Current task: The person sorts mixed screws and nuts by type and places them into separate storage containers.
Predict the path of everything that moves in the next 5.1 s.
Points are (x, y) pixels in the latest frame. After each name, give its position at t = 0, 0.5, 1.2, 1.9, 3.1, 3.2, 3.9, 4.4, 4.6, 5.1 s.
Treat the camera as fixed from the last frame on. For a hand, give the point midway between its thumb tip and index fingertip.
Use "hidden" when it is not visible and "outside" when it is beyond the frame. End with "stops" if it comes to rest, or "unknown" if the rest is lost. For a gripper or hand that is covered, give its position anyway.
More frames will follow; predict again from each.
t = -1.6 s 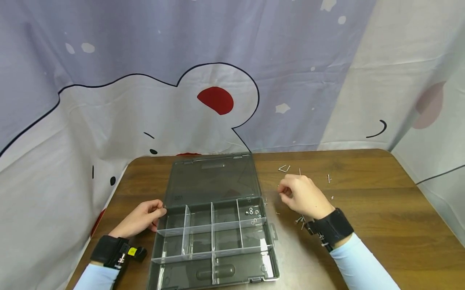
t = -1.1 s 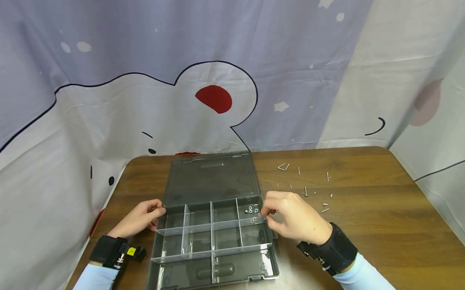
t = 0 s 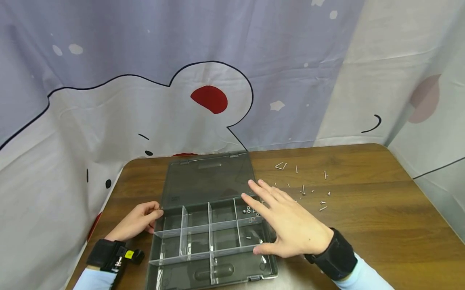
tiny silver screw: (328, 193) hidden hidden hidden (266, 223) (264, 226) hidden hidden hidden hidden
right hand: (245, 220) (281, 185) (323, 189) (324, 190) (269, 222) (267, 225) (246, 222) (269, 194) (283, 184) (309, 189)

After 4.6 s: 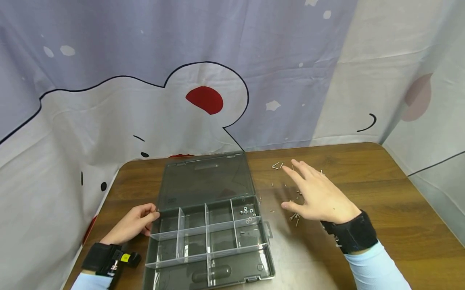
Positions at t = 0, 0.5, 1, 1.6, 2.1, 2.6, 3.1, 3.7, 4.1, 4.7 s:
short silver screw: hidden hidden hidden hidden (286, 196) (263, 217) (256, 231) (241, 240) stops
right hand: (280, 184) (306, 188) (315, 197) (314, 194) (286, 195) (264, 215) (248, 220) (268, 192) (275, 188) (286, 194)

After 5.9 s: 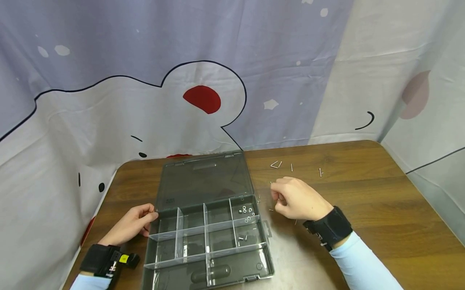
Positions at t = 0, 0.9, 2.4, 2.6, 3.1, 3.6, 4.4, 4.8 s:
short silver screw: (276, 202) (259, 224) hidden hidden hidden hidden hidden hidden
right hand: (276, 200) (256, 222) (263, 212) (273, 211) (290, 215) (292, 215) (294, 211) (292, 208)

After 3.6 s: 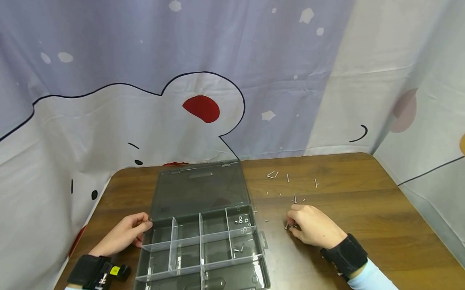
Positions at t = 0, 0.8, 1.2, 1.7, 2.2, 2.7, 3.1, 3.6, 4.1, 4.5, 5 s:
short silver screw: (290, 226) (291, 221) (292, 218) (269, 235) (254, 245) (252, 246) (252, 246) hidden hidden hidden hidden
thin silver screw: (299, 239) (299, 239) (299, 239) (299, 239) (299, 239) (299, 239) (299, 239) (299, 239) (299, 239) (299, 239) (279, 248)
right hand: (288, 225) (291, 221) (289, 218) (268, 232) (252, 243) (249, 244) (246, 243) (245, 248) (275, 234) (290, 246) (276, 247)

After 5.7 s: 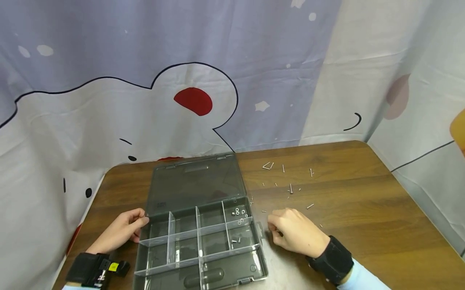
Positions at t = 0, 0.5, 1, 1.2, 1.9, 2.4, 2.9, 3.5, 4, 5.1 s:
thin silver screw: (251, 222) (235, 210) (186, 211) (180, 213) (186, 221) (190, 227) stops
medium silver screw: (310, 206) (310, 206) (310, 206) (310, 206) (310, 206) (310, 206) (310, 207) (309, 207) (309, 210) (254, 235)
right hand: (273, 228) (236, 207) (193, 209) (186, 211) (171, 220) (221, 204) (283, 201) (306, 208) (308, 209) (256, 233)

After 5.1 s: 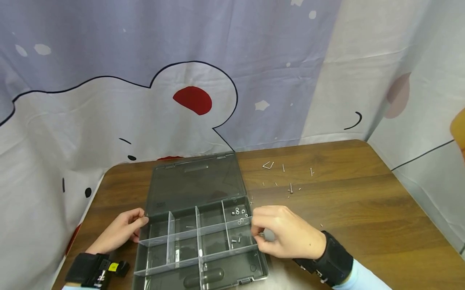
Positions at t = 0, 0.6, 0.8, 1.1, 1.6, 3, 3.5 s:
medium silver screw: (254, 235) (249, 250) (248, 254) (246, 257) (241, 264) stops
right hand: (256, 233) (251, 248) (250, 250) (243, 256) (236, 254) (288, 167) unknown

